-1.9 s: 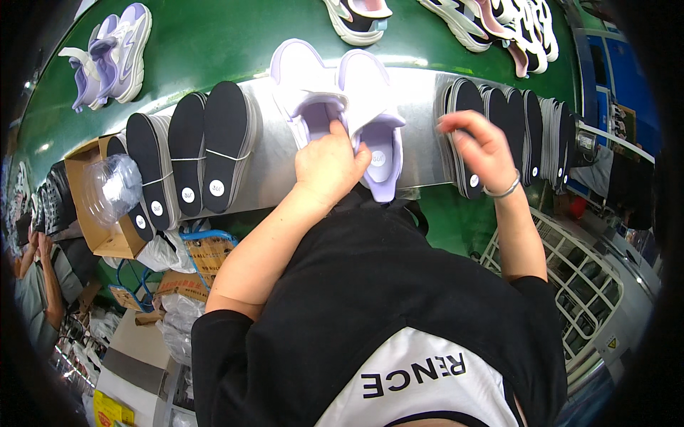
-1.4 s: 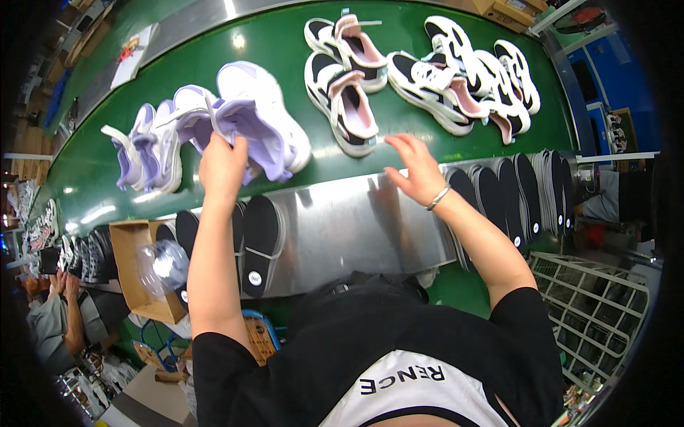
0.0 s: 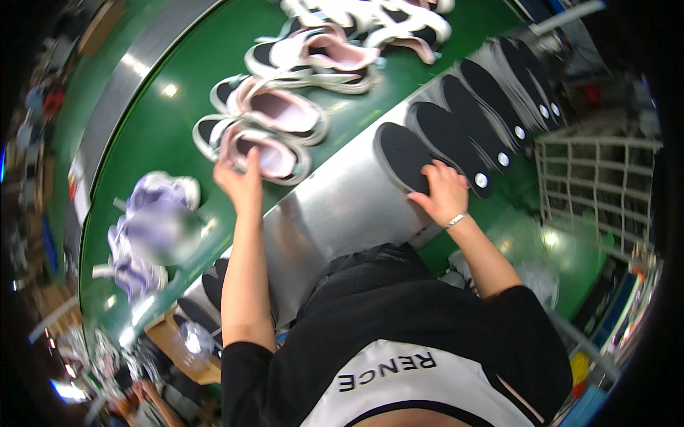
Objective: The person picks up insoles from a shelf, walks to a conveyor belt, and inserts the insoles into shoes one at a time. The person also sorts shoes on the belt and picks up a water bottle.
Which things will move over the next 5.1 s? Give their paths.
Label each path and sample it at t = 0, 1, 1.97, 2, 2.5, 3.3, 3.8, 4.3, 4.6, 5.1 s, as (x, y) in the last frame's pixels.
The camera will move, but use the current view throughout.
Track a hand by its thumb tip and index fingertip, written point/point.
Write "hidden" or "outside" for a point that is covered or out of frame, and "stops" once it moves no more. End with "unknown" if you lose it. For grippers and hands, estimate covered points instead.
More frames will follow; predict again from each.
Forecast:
black and white sneaker with pink lining: (252, 151) (232, 162) (233, 163) (232, 163) (225, 160) (256, 139) (252, 149) (259, 147) (259, 154) (259, 146)
black and white sneaker with pink lining: (337, 13) (337, 13) (337, 13) (337, 13) (337, 13) (337, 13) (341, 27) (402, 11) stops
black insole: (406, 158) (270, 129) (263, 142) (262, 142) (292, 153) (442, 150) stops
left hand: (257, 149)/(234, 140) (247, 177)/(248, 173) (227, 137)/(226, 146) (227, 137)/(226, 147) (251, 151)/(210, 161) (265, 157)/(231, 145) (259, 171)/(228, 157) (266, 169)/(236, 157) (264, 175)/(234, 160) (267, 170)/(233, 153)
right hand: (414, 197)/(426, 170) (255, 154)/(263, 145) (270, 160)/(273, 155) (271, 162)/(273, 156) (340, 182)/(340, 162) (364, 34)/(365, 24) (371, 31)/(373, 32) (414, 9)/outside (443, 9)/(434, 2) (423, 31)/(413, 18)

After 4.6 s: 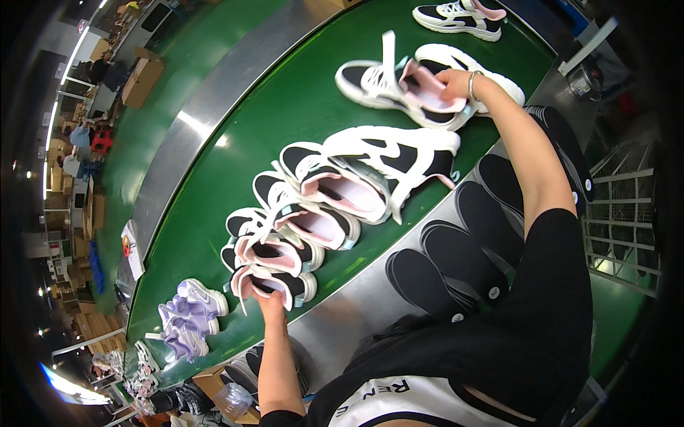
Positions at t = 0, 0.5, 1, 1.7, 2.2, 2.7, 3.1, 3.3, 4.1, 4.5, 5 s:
black and white sneaker with pink lining: (269, 283) (266, 280) (296, 231) (299, 207) stops
black and white sneaker with pink lining: (398, 160) (384, 140) (406, 79) (399, 83) stops
black and white sneaker with pink lining: (401, 91) (401, 93) (415, 43) stops
stack of black insoles: (423, 286) (423, 286) (423, 286) (423, 286) (423, 286) (423, 286) (423, 286) (423, 286) (423, 286) (427, 278) (486, 244)
stack of black insoles: (462, 259) (462, 259) (462, 259) (462, 259) (462, 259) (462, 259) (462, 259) (462, 259) (462, 259) (466, 268) (559, 155)
thick stack of black insoles: (556, 160) (556, 160) (556, 160) (556, 160) (552, 162) (552, 153) (558, 188) (394, 253) (313, 331) stops
thick stack of black insoles: (569, 147) (569, 147) (569, 147) (564, 147) (575, 156) (580, 160) (597, 169) (536, 214) (345, 307) stops
left hand: (277, 294)/(254, 278) (278, 294)/(252, 275) (304, 247)/(280, 221) (511, 188)/(506, 191) (561, 176)/(555, 182) (565, 169)/(542, 178) (562, 177)/(564, 176) (393, 289)/(403, 253) (397, 328)/(377, 303) (436, 280)/(434, 272) (479, 247)/(474, 243)
right hand: (440, 96)/(431, 85) (412, 147)/(400, 131) (425, 71)/(428, 64) (576, 172)/(569, 171) (587, 183)/(577, 181) (587, 189)/(579, 185) (616, 223)/(600, 203) (566, 261)/(540, 247) (491, 253)/(504, 232) (466, 287)/(473, 255) (564, 158)/(564, 153)

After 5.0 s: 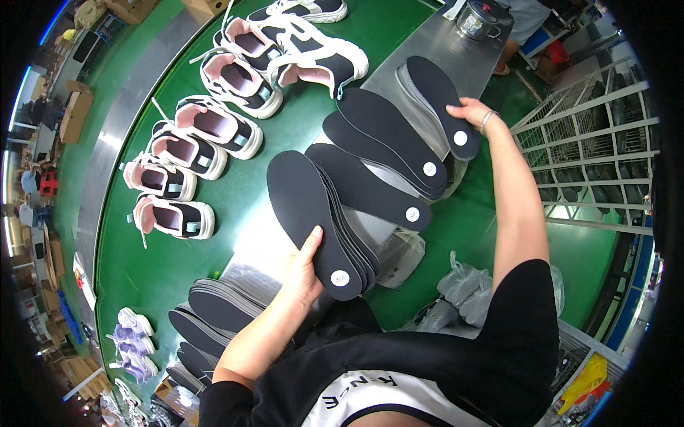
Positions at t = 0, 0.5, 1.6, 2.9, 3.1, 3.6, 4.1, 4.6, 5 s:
stack of black insoles: (321, 224) (310, 225) (416, 119) (431, 93) stops
stack of black insoles: (438, 105) (436, 79) stops
thick stack of black insoles: (201, 329) (201, 329) (201, 329) (201, 329) (201, 329) (281, 265) (337, 212) stops
thick stack of black insoles: (227, 304) (227, 304) (227, 304) (227, 304) (227, 304) (322, 235) (369, 184) stops
left hand: (318, 229)/(325, 224) (308, 229)/(318, 226) (359, 174)/(343, 168) (229, 269)/(200, 253) (200, 346)/(194, 349) (296, 265)/(277, 267) (229, 249)/(226, 245) (154, 213)/(151, 209) (155, 217)/(160, 212)
right hand: (448, 106)/(452, 102) (389, 154)/(393, 119) (425, 129)/(430, 108) (436, 61)/(442, 39) (321, 234)/(309, 206) (337, 251)/(330, 213) (373, 204)/(378, 184) (339, 237)/(343, 210) (336, 236)/(343, 211)

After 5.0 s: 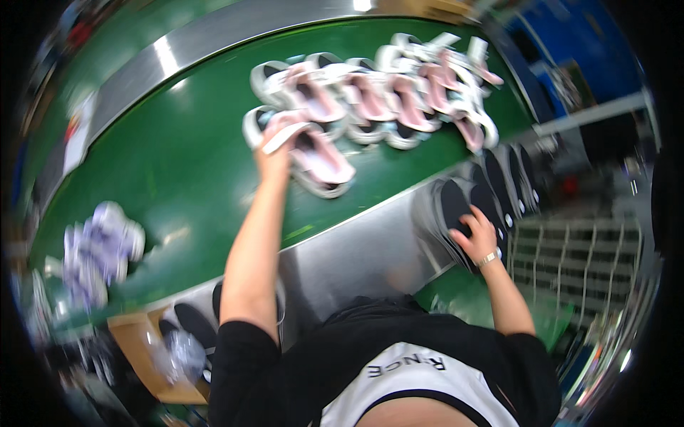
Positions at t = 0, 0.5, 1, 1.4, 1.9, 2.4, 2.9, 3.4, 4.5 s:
black and white sneaker with pink lining: (300, 152) (285, 161) (245, 155) (250, 150) (439, 15) (528, 112) (507, 93) (514, 92) (531, 74)
black and white sneaker with pink lining: (299, 96) (299, 96) (287, 105) (283, 109) (428, 48) (547, 112) (519, 93) (526, 92) (536, 96)
black and white sneaker with pink lining: (351, 96) (351, 96) (351, 96) (351, 96) (351, 96) (319, 104) (349, 91) (348, 90) (341, 121)
left hand: (291, 126)/(289, 125) (290, 162)/(248, 156) (247, 162)/(227, 159) (248, 164)/(231, 162) (287, 141)/(275, 141) (315, 119)/(290, 111) (343, 79)/(325, 78) (361, 79)/(330, 65) (339, 101)/(320, 103)
right hand: (454, 235)/(466, 220) (489, 167)/(490, 160) (293, 173)/(283, 143) (290, 171)/(272, 153) (478, 85)/(455, 53) (542, 116)/(539, 113) (523, 101)/(518, 96) (527, 97)/(522, 92) (527, 85)/(534, 87)

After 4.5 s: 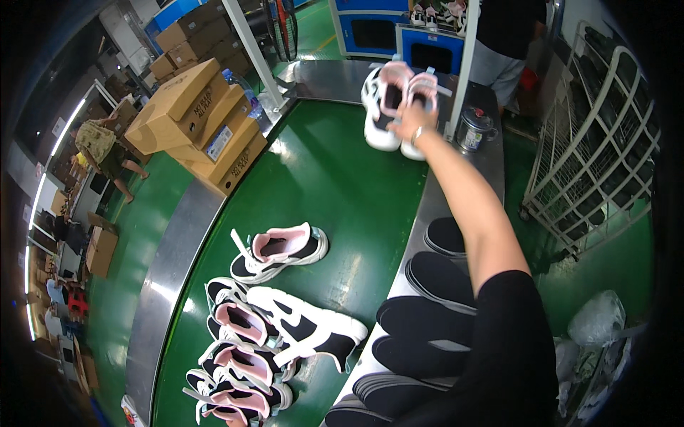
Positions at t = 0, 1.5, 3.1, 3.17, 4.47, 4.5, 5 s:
black and white sneaker with pink lining: (240, 404) (240, 397) (256, 410) (257, 410) (261, 407) (261, 407) (259, 412)
black insole: hidden outside (246, 425) (247, 424) (253, 418) (253, 418) outside
left hand: (235, 379)/(231, 379) (241, 396)/(221, 395) (237, 405)/(240, 402) (238, 405)/(240, 402) (234, 409)/(242, 403) (234, 409)/(242, 403) (241, 416)/(240, 413)
right hand: (391, 130)/(401, 116) (403, 421)/(404, 409) (269, 417)/(269, 413) (268, 418)/(267, 414) (285, 416)/(284, 405) (287, 415)/(285, 404) (300, 425)/(301, 418)

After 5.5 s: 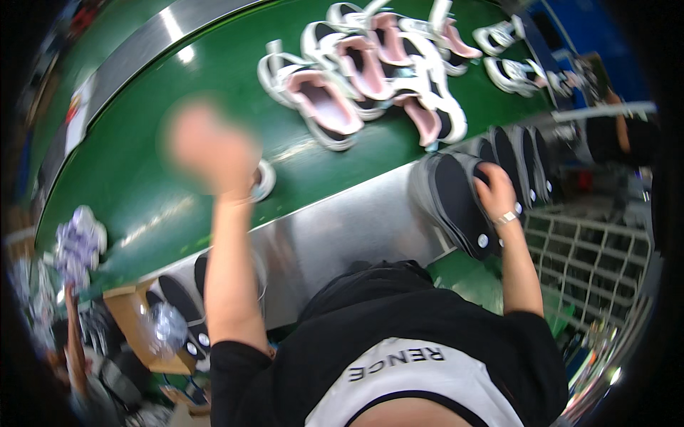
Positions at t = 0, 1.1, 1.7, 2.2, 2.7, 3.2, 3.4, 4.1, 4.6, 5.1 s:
black and white sneaker with pink lining: (230, 160) (215, 157) (215, 157) (215, 157) (215, 157) (215, 157) (217, 158) (241, 138) (236, 144) (198, 115)
black and white sneaker with pink lining: (313, 100) (318, 134) (315, 134) (319, 136) (317, 136) (327, 127) (317, 129) (320, 117) (319, 140) (244, 117)
black and white sneaker with pink lining: (432, 94) (432, 94) (432, 94) (432, 94) (432, 94) (432, 94) (432, 94) (432, 94) (432, 94) (429, 74)
black insole: hidden (218, 168) (218, 168) (218, 168) (218, 168) (218, 168) (224, 164) (250, 140) (249, 147) hidden
black insole: (486, 184) (360, 148) (337, 138) (335, 135) (338, 138) (346, 132) (338, 132) (345, 129) (335, 148) (255, 122)
left hand: (232, 123)/(218, 103) (312, 111)/(304, 118) (306, 115)/(300, 123) (304, 115)/(298, 119) (301, 113)/(295, 121) (202, 159)/(184, 160) (225, 172)/(206, 173) (261, 168)/(253, 165) (326, 149)/(284, 126) (229, 98)/(204, 79)
right hand: (479, 180)/(483, 168) (349, 152)/(358, 146) (353, 157)/(354, 155) (352, 154)/(349, 147) (366, 171)/(366, 162) (375, 167)/(369, 163) (348, 169)/(351, 158) (269, 165)/(266, 154) (392, 68)/(388, 54) (445, 87)/(436, 75)

